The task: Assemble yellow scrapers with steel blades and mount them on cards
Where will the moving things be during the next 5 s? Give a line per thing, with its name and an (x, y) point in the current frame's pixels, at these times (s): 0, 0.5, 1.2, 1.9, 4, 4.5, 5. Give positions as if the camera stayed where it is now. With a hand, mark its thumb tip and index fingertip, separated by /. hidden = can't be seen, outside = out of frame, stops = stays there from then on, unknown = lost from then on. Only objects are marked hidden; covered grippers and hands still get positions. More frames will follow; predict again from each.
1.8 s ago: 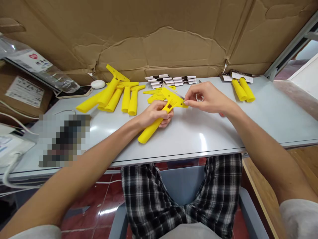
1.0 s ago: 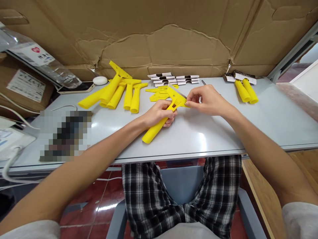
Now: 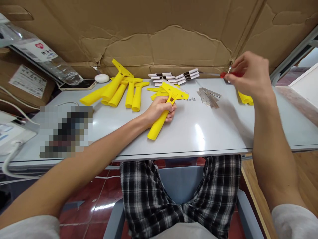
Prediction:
red-handled screwdriver: (225, 76) (244, 59) (236, 69) (233, 69) (231, 71) (230, 71) (230, 69)
right hand: (224, 80)/(232, 71) (252, 53)/(268, 46) (250, 62)/(265, 46) (247, 63)/(262, 49) (242, 50)/(264, 26) (240, 52)/(262, 24) (243, 56)/(262, 23)

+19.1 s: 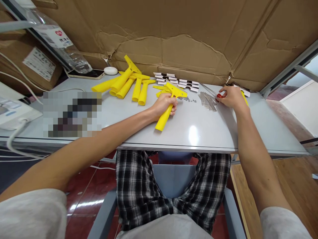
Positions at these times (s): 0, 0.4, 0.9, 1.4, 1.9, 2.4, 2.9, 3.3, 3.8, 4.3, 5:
yellow plastic scraper: (168, 108) (169, 109) (169, 110) (172, 117) (180, 117) (184, 117) stops
left hand: (178, 106)/(174, 100) (178, 106)/(177, 101) (178, 108)/(179, 101) (184, 114)/(189, 102) (186, 111)/(185, 105) (174, 100)/(171, 104) (170, 106)/(166, 109) (172, 107)/(171, 105) (170, 112)/(170, 108) (170, 112)/(171, 105) (173, 98)/(173, 99)
right hand: (220, 100)/(219, 94) (218, 100)/(218, 95) (200, 92)/(198, 92) (182, 96)/(188, 102) (186, 101)/(194, 106) (189, 104)/(198, 108) (200, 98)/(204, 105) (201, 112)/(196, 107) (198, 114)/(194, 108) (199, 110)/(195, 109) (198, 98)/(194, 98)

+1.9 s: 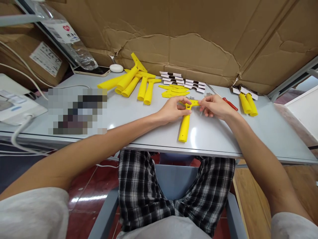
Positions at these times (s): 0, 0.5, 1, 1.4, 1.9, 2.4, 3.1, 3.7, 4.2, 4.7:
left hand: (193, 113)/(191, 106) (180, 100)/(177, 104) (175, 107)/(171, 109) (178, 108)/(176, 105) (175, 113)/(174, 108) (175, 113)/(176, 105) (179, 98)/(178, 99) (179, 103)/(182, 99) (178, 105)/(183, 102) (178, 104)/(182, 102)
right hand: (193, 102)/(200, 107) (195, 105)/(204, 109) (206, 99)/(210, 107) (207, 113)/(202, 108) (204, 116)/(199, 109) (205, 112)/(200, 111) (204, 100)/(200, 99) (199, 101)/(201, 100) (203, 102)/(200, 101) (197, 100)/(197, 97)

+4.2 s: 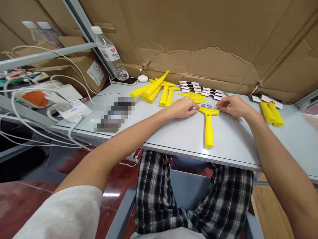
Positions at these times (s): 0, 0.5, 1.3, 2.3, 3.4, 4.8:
yellow plastic scraper: (209, 125) (209, 125) (209, 125) (209, 124) (209, 125) (194, 123)
left hand: (196, 111)/(200, 108) (195, 110)/(199, 108) (195, 111)/(199, 108) (195, 110)/(198, 109) (195, 111)/(198, 106) (203, 119)/(200, 115)
right hand: (220, 109)/(217, 107) (215, 107)/(215, 104) (211, 113)/(211, 107) (214, 110)/(210, 107) (221, 108)/(216, 106) (216, 115)/(223, 113)

